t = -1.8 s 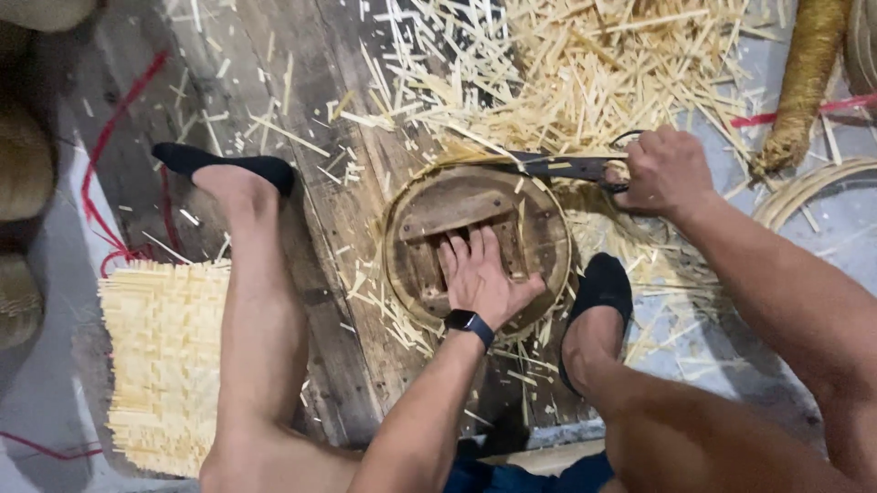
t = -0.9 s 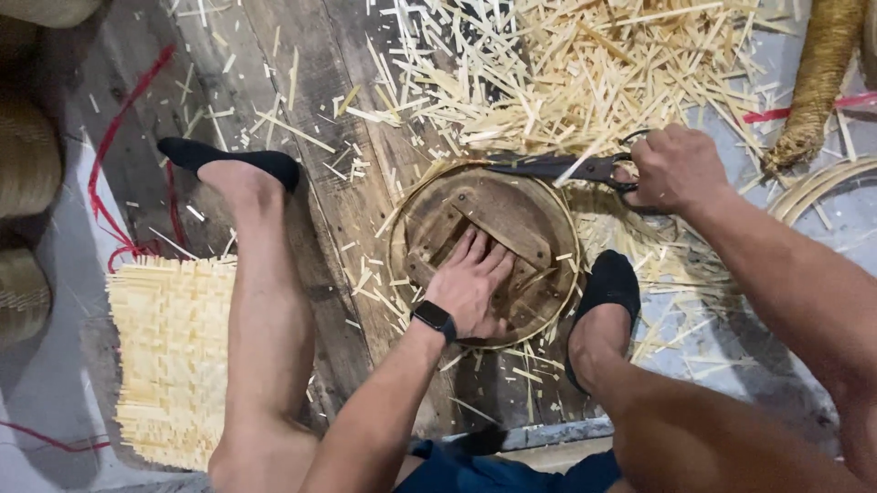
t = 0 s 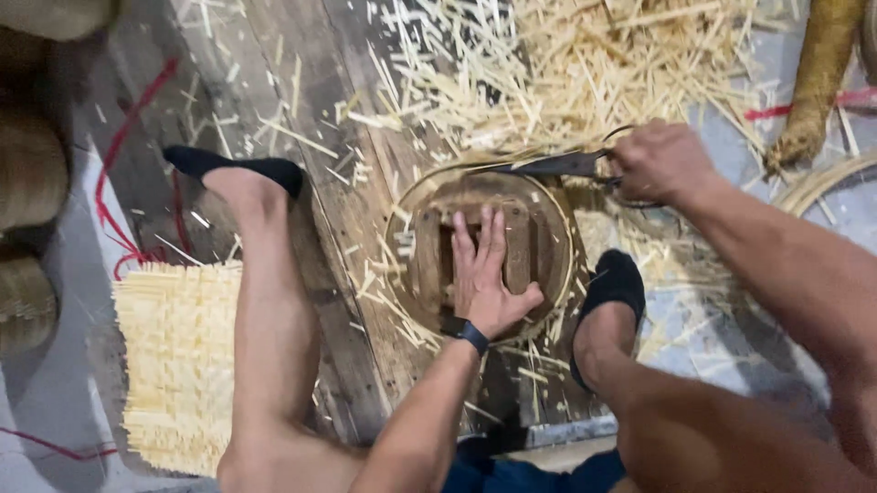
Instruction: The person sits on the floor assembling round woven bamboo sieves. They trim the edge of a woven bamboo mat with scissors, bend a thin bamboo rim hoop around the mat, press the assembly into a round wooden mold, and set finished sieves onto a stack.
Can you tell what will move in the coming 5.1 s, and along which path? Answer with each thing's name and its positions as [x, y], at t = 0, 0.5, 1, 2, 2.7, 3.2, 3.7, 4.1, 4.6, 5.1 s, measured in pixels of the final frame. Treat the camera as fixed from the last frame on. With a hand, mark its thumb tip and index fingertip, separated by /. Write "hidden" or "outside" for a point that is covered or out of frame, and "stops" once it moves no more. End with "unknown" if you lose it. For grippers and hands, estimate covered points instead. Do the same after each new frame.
large black scissors: [578, 164] [586, 169] [579, 167] [663, 91] stops
round wooden mold: [480, 255] [481, 258] [477, 258] [487, 268] [483, 248] [483, 246] [484, 243] [490, 230] [489, 205] [440, 183]
round woven bamboo sieve: [480, 255] [481, 258] [476, 256] [484, 265] [485, 246] [482, 243] [483, 240] [488, 228] [486, 204] [406, 201]
left hand: [536, 284]/[492, 208] [525, 307]/[521, 228] [508, 319]/[534, 257] [475, 157]/[465, 162] [398, 208]/[394, 215] [393, 202]/[391, 201] [339, 200]/[345, 206] [411, 272]/[408, 272] [465, 293]/[461, 296] [410, 291]/[379, 267]
right hand: [615, 170]/[638, 162] [625, 180]/[645, 163] [619, 181]/[636, 163] [588, 211]/[602, 198] [602, 232]/[602, 230] [567, 247]/[580, 233] [569, 246]/[578, 236] [578, 242]/[583, 234] [580, 227]/[590, 226] [459, 260]/[470, 222]

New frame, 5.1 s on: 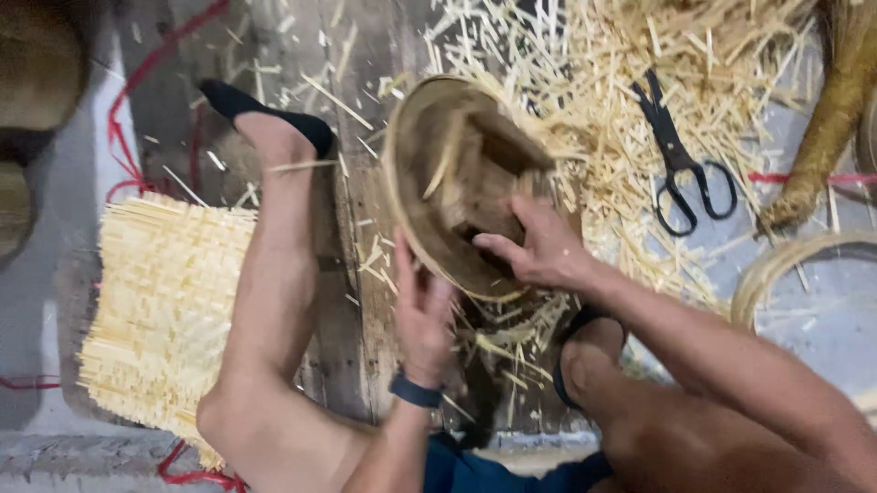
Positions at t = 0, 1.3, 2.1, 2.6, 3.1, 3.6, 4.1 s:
round wooden mold: [473, 185] [537, 177] [526, 176] [526, 176] hidden hidden hidden
square woven bamboo mat: [171, 315] [171, 315] [166, 316] [34, 261] [526, 201] [509, 202] [495, 199]
left hand: [436, 273]/[405, 248] [395, 229]/[405, 214] [300, 322]/[229, 289] [157, 299]/[139, 274] [463, 248]/[421, 217] [426, 224]/[412, 223] [428, 236]/[414, 230]
right hand: [481, 256]/[495, 225] [624, 175]/[588, 154] [590, 278]/[597, 292] [604, 236]/[609, 259] [617, 207]/[625, 199] [523, 259]/[519, 209] [516, 263]/[512, 214]

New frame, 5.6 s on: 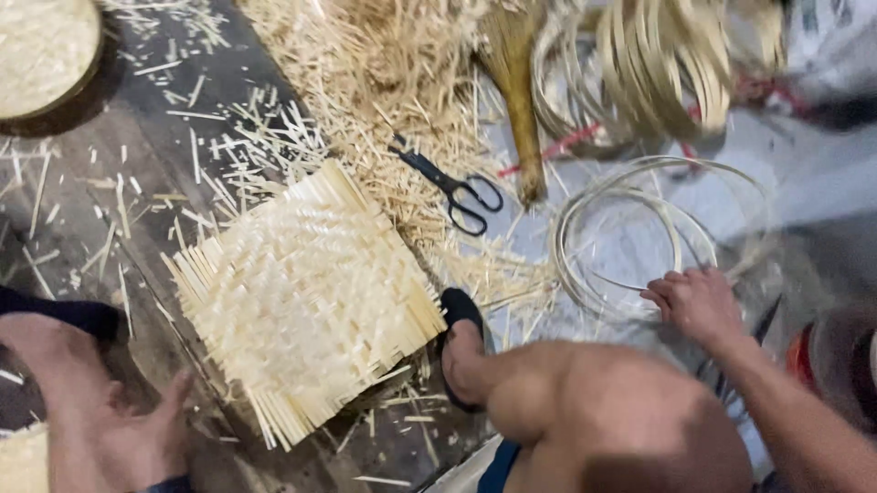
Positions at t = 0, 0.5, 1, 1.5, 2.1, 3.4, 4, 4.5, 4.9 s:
thin bamboo rim hoop: [671, 230] [471, 113] [364, 237] [218, 185] [276, 272] [310, 263] [316, 264] [322, 268] [309, 242]
left hand: [185, 374]/[117, 390] [229, 207]/[252, 181] [181, 254]/[217, 282] [71, 332]/[115, 339] [68, 313]/[100, 336] [236, 335]/[218, 334] [241, 332]/[235, 330] [245, 333]/[240, 336] [244, 215]/[224, 217]
right hand: [652, 277]/[652, 268] [639, 31]/[631, 101] [427, 98]/[459, 134] [359, 99]/[357, 146] [335, 169]/[321, 153] [374, 224]/[374, 208] [375, 223]/[381, 214] [379, 220]/[386, 212] [318, 340]/[296, 288]

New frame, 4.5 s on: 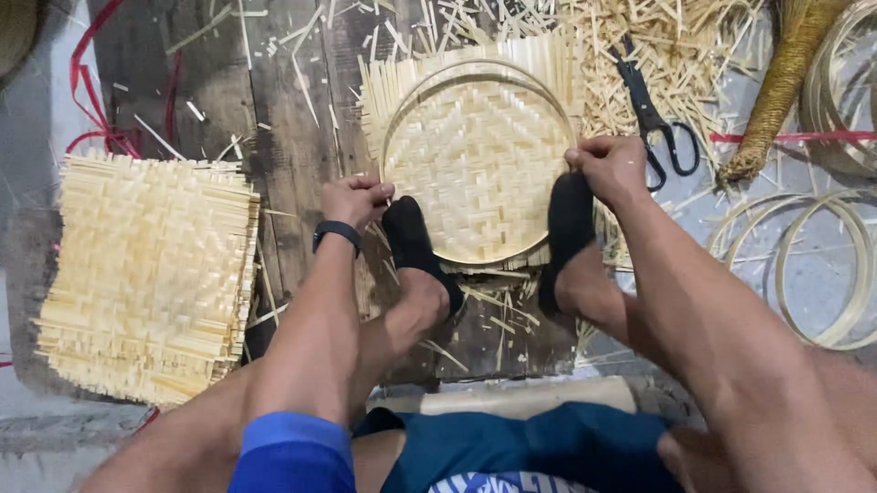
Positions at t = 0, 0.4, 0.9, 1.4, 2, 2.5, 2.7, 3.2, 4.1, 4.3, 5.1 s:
large black scissors: [647, 114] [647, 114] [647, 114] [647, 114] [647, 114] [647, 114] [647, 114] [647, 114] [632, 141] [627, 140] [587, 167]
round wooden mold: hidden hidden hidden hidden hidden hidden hidden [486, 267] [485, 201] stops
square woven bamboo mat: [476, 153] [476, 153] [492, 158] [483, 166] [481, 180] [473, 182] [468, 164] [478, 173] [490, 198] stops
thin bamboo rim hoop: [478, 162] [496, 131] [492, 168] [481, 178] [478, 187] [472, 187] [468, 169] [478, 176] [490, 196] stops
left hand: [389, 180]/[382, 179] [469, 68]/[447, 59] [476, 64]/[467, 81] [479, 66]/[457, 100] [459, 70]/[448, 88] [390, 100]/[386, 115] [347, 125]/[345, 128] [368, 157]/[385, 171] [494, 168]/[424, 157] [517, 165]/[438, 155] [540, 204]/[510, 139]
right hand: [571, 148]/[579, 145] [461, 225]/[472, 167] [493, 92]/[496, 71] [534, 81]/[534, 103] [542, 90]/[536, 124] [579, 85]/[578, 113] [683, 40]/[676, 62] [594, 150]/[586, 160] [631, 188]/[648, 173] [628, 202]/[652, 180] [605, 192]/[626, 189]

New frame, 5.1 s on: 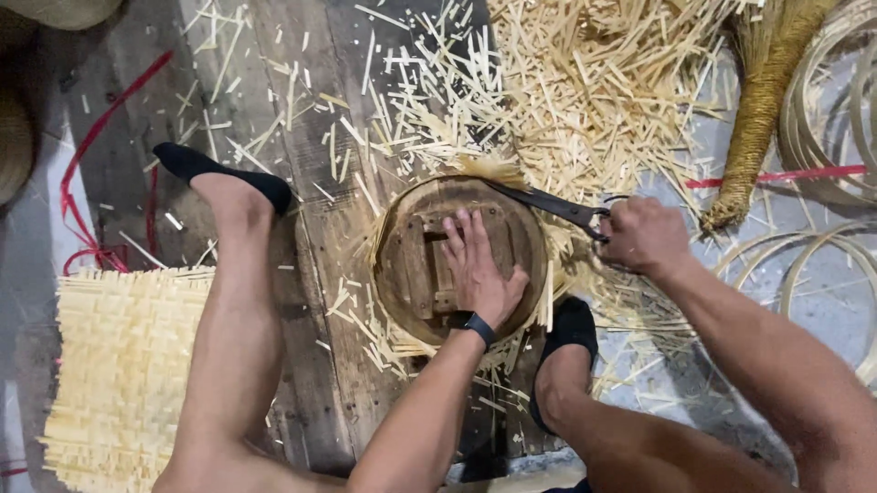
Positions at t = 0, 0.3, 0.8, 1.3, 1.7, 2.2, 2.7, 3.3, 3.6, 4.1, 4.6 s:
large black scissors: [569, 211] [544, 199] [550, 203] [547, 195] [548, 202] [531, 197] [537, 194] [558, 190] [537, 190] stops
left hand: [517, 266]/[469, 209] [518, 276]/[477, 211] [508, 296]/[495, 222] [496, 306]/[507, 238] [536, 262]/[467, 228] [525, 298]/[477, 240] [510, 327]/[487, 253] [479, 316]/[475, 260] [518, 268]/[457, 218] [504, 304]/[480, 228] [477, 325]/[500, 252]
right hand: [596, 232]/[621, 224] [572, 224]/[603, 208] [577, 230]/[602, 208] [584, 220]/[610, 209] [567, 225]/[606, 209] [564, 218]/[597, 209] [571, 214]/[594, 191] [596, 209]/[613, 202] [567, 218]/[594, 200] [558, 206]/[592, 200] [571, 201]/[584, 189]

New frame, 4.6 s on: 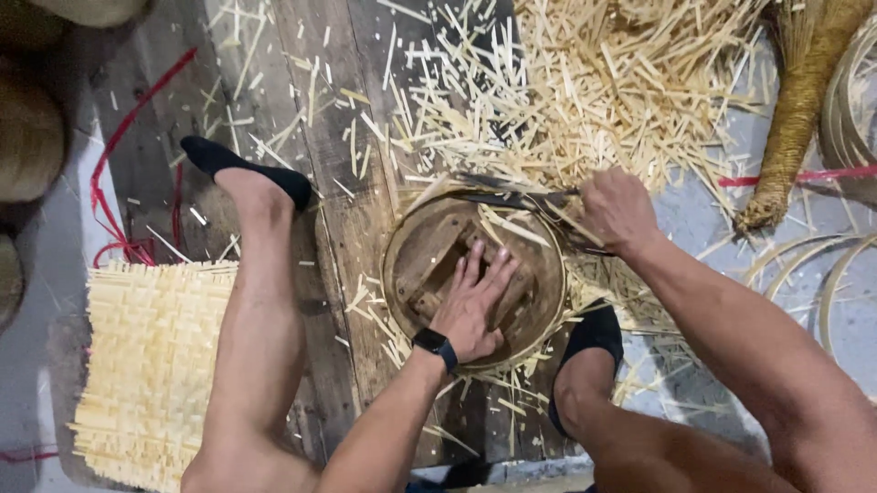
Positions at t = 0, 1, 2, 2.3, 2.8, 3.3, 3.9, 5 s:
large black scissors: [545, 200] [559, 208] [562, 210] [555, 213] [637, 156] [669, 155] stops
round wooden mold: [474, 278] [474, 275] [470, 285] [470, 288] [469, 285] [469, 285] [469, 285] [471, 237]
thin bamboo rim hoop: [474, 278] [475, 276] [470, 285] [471, 288] [461, 283] [470, 282] [474, 265] [482, 224]
left hand: [489, 335]/[514, 263] [518, 322]/[489, 259] [467, 333]/[497, 297] [468, 335]/[497, 305] [465, 236]/[468, 230] [518, 204]/[496, 199] [414, 205]/[400, 210] [455, 297]/[451, 297]
right hand: [587, 213]/[601, 200] [599, 228]/[615, 215] [604, 229]/[615, 212] [589, 232]/[609, 213] [646, 205]/[685, 178] [550, 259]/[553, 264] [621, 213]/[625, 205] [569, 212]/[570, 221]

